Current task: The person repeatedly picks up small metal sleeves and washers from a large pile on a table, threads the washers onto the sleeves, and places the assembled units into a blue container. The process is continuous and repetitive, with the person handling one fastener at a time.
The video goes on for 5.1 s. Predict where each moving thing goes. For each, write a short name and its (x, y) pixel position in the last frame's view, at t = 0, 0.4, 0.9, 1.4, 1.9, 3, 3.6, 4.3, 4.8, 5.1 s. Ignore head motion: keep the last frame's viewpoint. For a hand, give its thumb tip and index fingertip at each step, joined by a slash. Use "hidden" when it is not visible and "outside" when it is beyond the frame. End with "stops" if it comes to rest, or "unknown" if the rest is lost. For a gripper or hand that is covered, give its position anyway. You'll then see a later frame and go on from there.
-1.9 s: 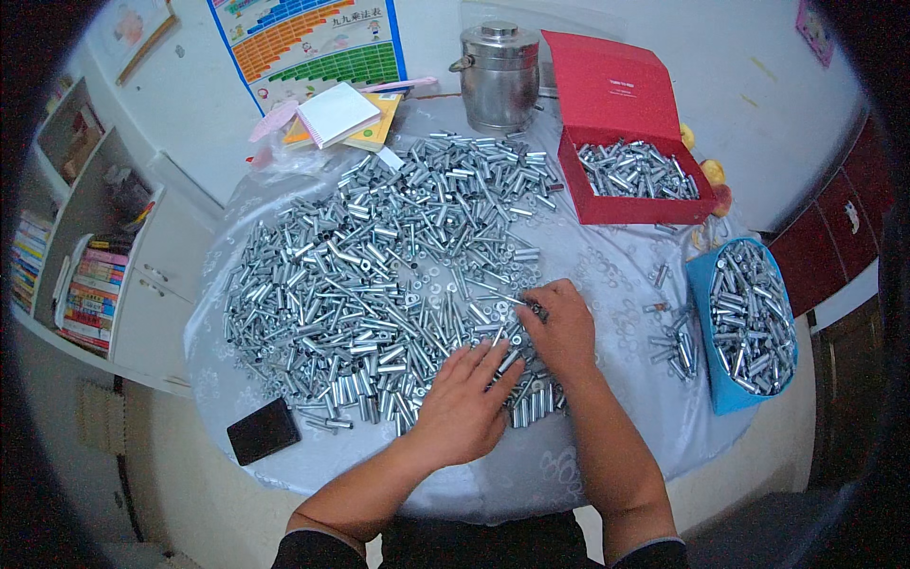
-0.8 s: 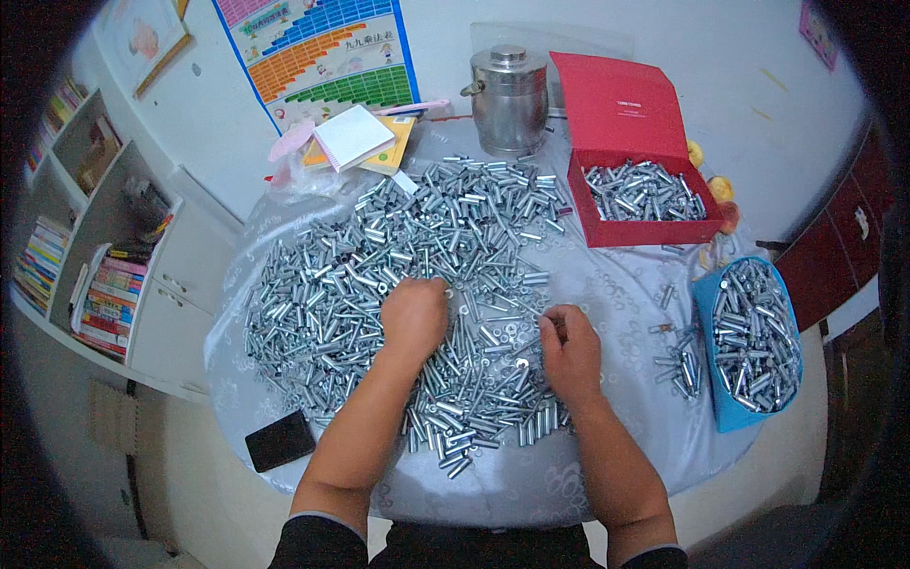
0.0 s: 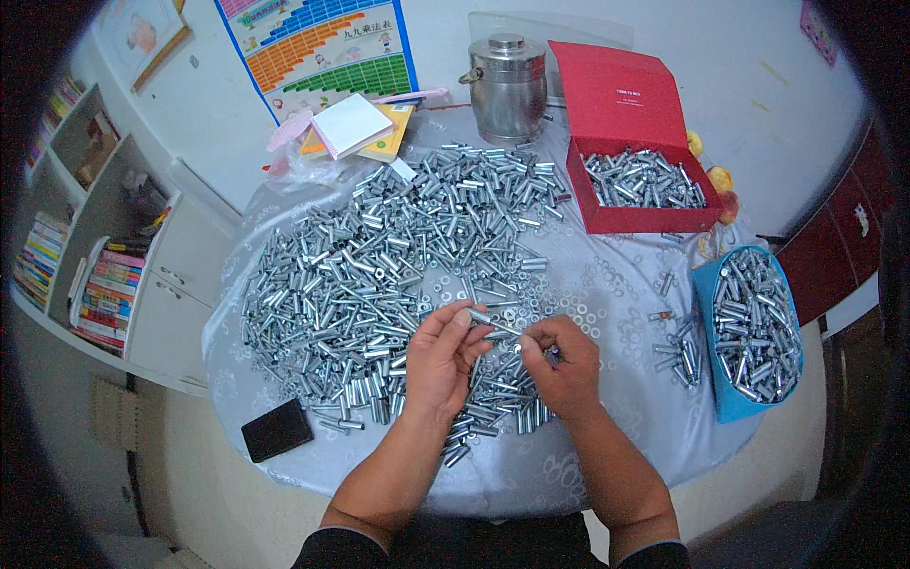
metal sleeve anchor: (481, 317) (500, 337) (496, 334) (518, 356) (518, 350) (514, 341) (519, 332) (494, 324) stops
left hand: (463, 317)/(468, 305) (488, 334)/(499, 324) (493, 345)/(493, 319) (516, 373)/(515, 354) (511, 364)/(515, 345) (503, 355)/(508, 339) (499, 344)/(507, 332) (474, 331)/(484, 320) stops
right hand: (526, 344)/(531, 337) (501, 366)/(517, 355) (552, 322)/(562, 312) (568, 309)/(571, 298) (563, 306)/(567, 300) (536, 330)/(529, 327) (539, 323)/(537, 323) (584, 308)/(585, 301) (552, 325)/(558, 315) (554, 324)/(558, 315)

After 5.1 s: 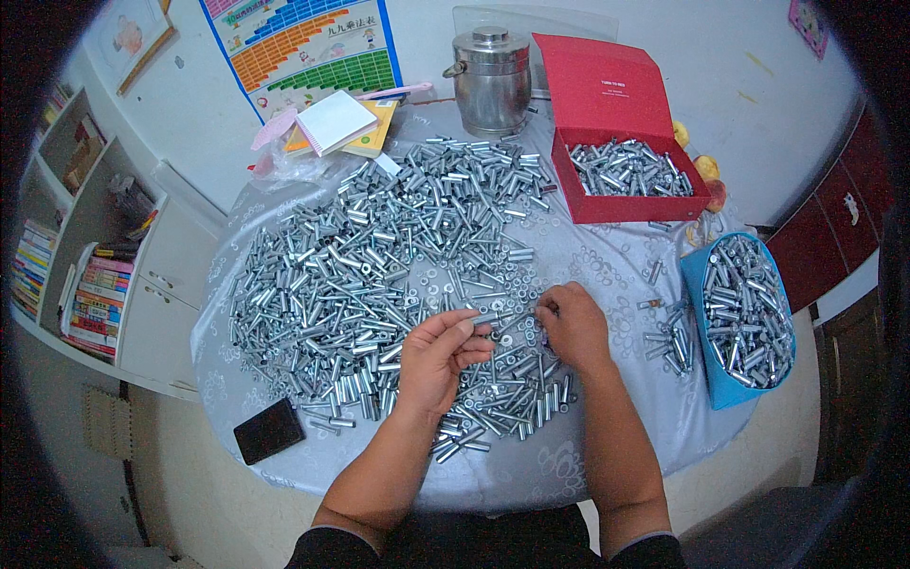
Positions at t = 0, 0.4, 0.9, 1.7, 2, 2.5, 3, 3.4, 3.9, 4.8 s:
metal sleeve anchor: (485, 317) (484, 319) (483, 318) (491, 320) (495, 321) (500, 326) (484, 319) (478, 314) (492, 318) (505, 327)
left hand: (464, 325)/(474, 313) (464, 325)/(475, 313) (464, 326)/(475, 314) (470, 326)/(481, 316) (473, 327)/(484, 317) (474, 332)/(490, 326) (461, 326)/(476, 320) (454, 323)/(470, 314) (465, 325)/(477, 316) (481, 334)/(490, 323)
right hand: (543, 314)/(547, 306) (545, 297)/(544, 302) (543, 301)/(541, 295) (527, 312)/(517, 313) (525, 315)/(515, 310) (530, 314)/(520, 305) (551, 296)/(552, 291) (526, 329)/(541, 321) (529, 321)/(529, 304) (530, 312)/(530, 331)

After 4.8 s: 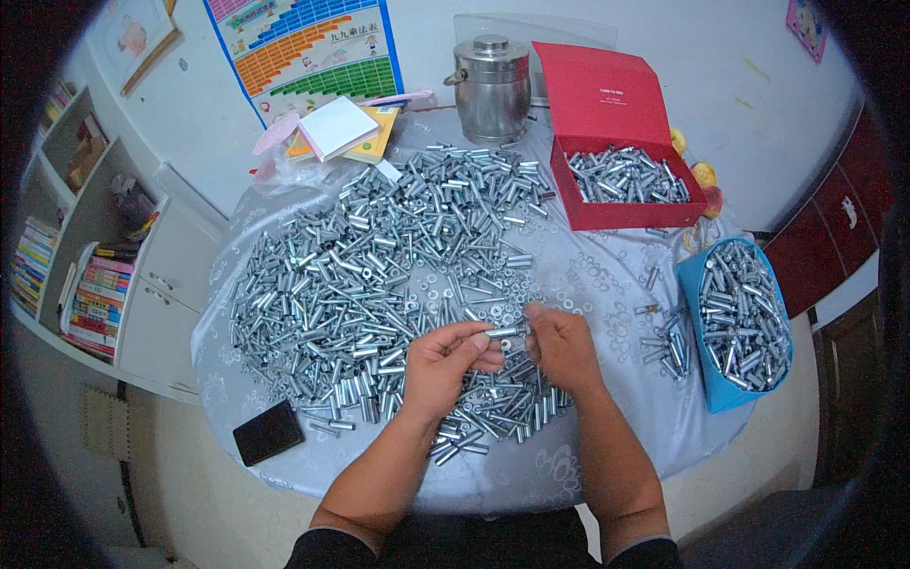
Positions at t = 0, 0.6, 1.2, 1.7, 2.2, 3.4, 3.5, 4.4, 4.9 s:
threaded metal bolt: hidden hidden hidden hidden hidden hidden hidden (478, 318) (457, 308)
left hand: (480, 338)/(489, 327) (478, 337)/(487, 326) (479, 337)/(488, 326) (478, 337)/(487, 325) (495, 347)/(501, 331) (490, 332)/(498, 326) (478, 325)/(486, 319) (464, 320)/(470, 318) (452, 314)/(456, 305)
right hand: (528, 317)/(528, 336) (525, 322)/(519, 332) (526, 320)/(522, 333) (528, 316)/(526, 337) (533, 326)/(531, 337) (620, 335)/(601, 324) (599, 325)/(583, 315) (494, 322)/(498, 318) (548, 295)/(550, 288)

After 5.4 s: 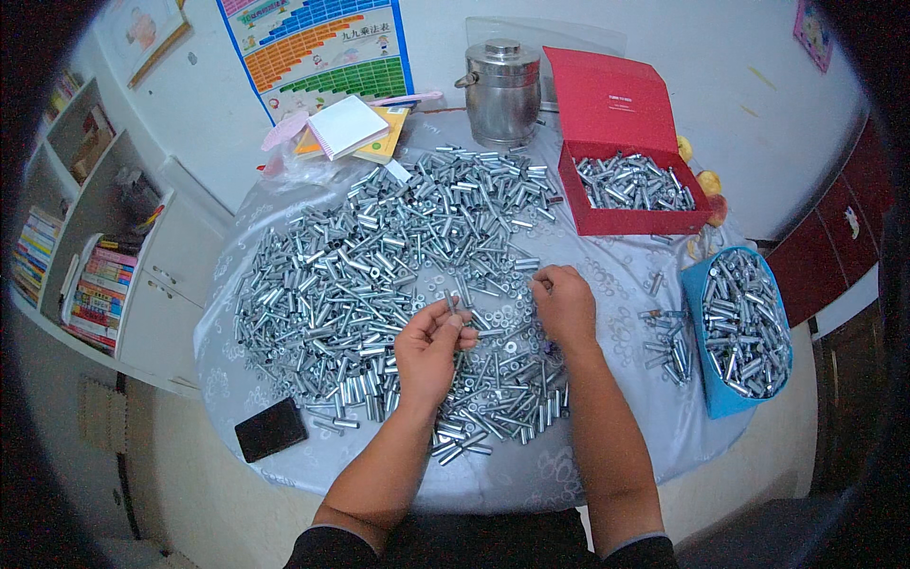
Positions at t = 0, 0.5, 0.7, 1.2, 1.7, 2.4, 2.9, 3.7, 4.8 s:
metal sleeve: (526, 265) (534, 271) (526, 286) (510, 310) (489, 323) (484, 314) (479, 314) (486, 318) (463, 310)
threaded metal bolt: (454, 306) (458, 307) (476, 317) (493, 318) (478, 323) hidden hidden hidden hidden
left hand: (456, 317)/(457, 302) (460, 318)/(461, 303) (469, 325)/(471, 309) (483, 336)/(489, 319) (485, 337)/(483, 310) (466, 320)/(473, 312) (462, 318)/(470, 311) (461, 323)/(474, 321) (441, 313)/(453, 311)
right hand: (537, 285)/(542, 281) (534, 281)/(541, 271) (528, 290)/(531, 287) (527, 310)/(520, 305) (507, 328)/(499, 316) (543, 281)/(545, 274) (519, 290)/(525, 287) (508, 319)/(505, 311) (535, 318)/(534, 310)

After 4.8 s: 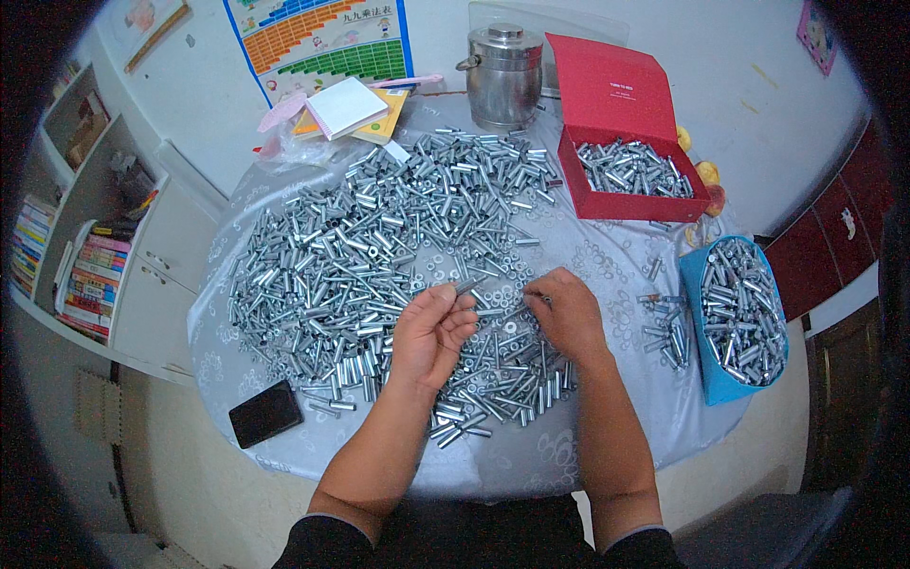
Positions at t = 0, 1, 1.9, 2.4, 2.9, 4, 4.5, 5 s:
metal sleeve: (465, 287) (465, 287) (485, 294) (469, 289) (480, 291) (488, 295) (490, 299) (498, 304)
left hand: (441, 291)/(453, 290) (444, 291)/(455, 291) (458, 299)/(471, 301) (446, 293)/(457, 296) (454, 295)/(466, 298) (462, 298)/(471, 301) (465, 301)/(474, 303) (479, 308)/(488, 303)
right hand: (535, 299)/(534, 291) (523, 286)/(524, 280) (510, 291)/(504, 289) (519, 299)/(520, 290) (515, 287)/(514, 279) (514, 297)/(509, 285) (513, 306)/(512, 292) (529, 285)/(522, 304)

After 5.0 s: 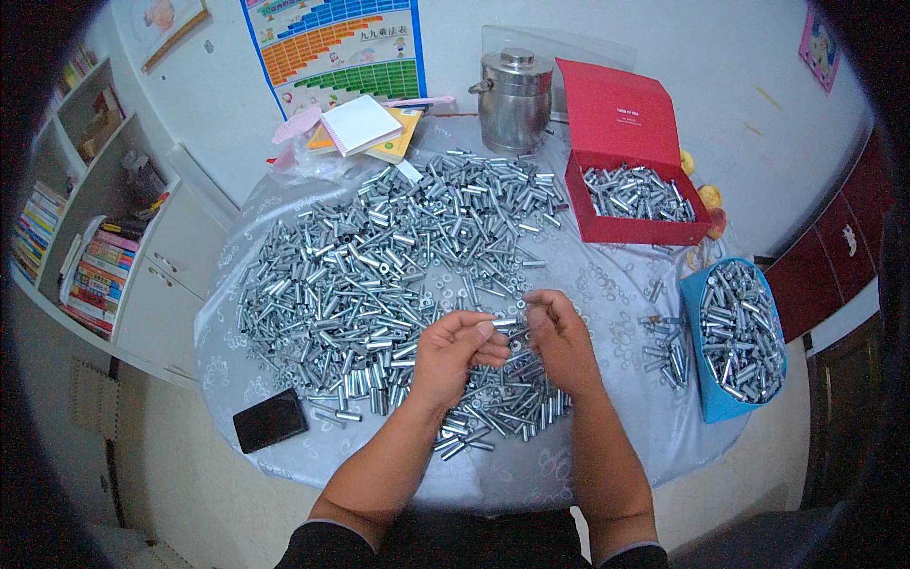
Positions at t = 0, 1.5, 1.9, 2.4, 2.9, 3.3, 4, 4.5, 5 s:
metal sleeve: (503, 323) (501, 323) (502, 326) (521, 337) (624, 362) hidden hidden hidden hidden
threaded metal bolt: hidden hidden hidden hidden hidden hidden (489, 292) (465, 306) (444, 305)
left hand: (485, 326)/(494, 322) (488, 330)/(492, 320) (492, 331)/(495, 321) (503, 339)/(510, 330) (560, 366)/(569, 358) (520, 333)/(529, 326) (447, 308)/(453, 302) (454, 307)/(458, 300) (437, 302)/(443, 297)
right hand: (534, 305)/(526, 323) (523, 316)/(520, 322) (524, 315)/(521, 329) (550, 330)/(542, 334) (633, 363)/(623, 355) (626, 348)/(619, 337) (501, 300)/(505, 294) (477, 311)/(483, 310) (476, 315)/(485, 311)

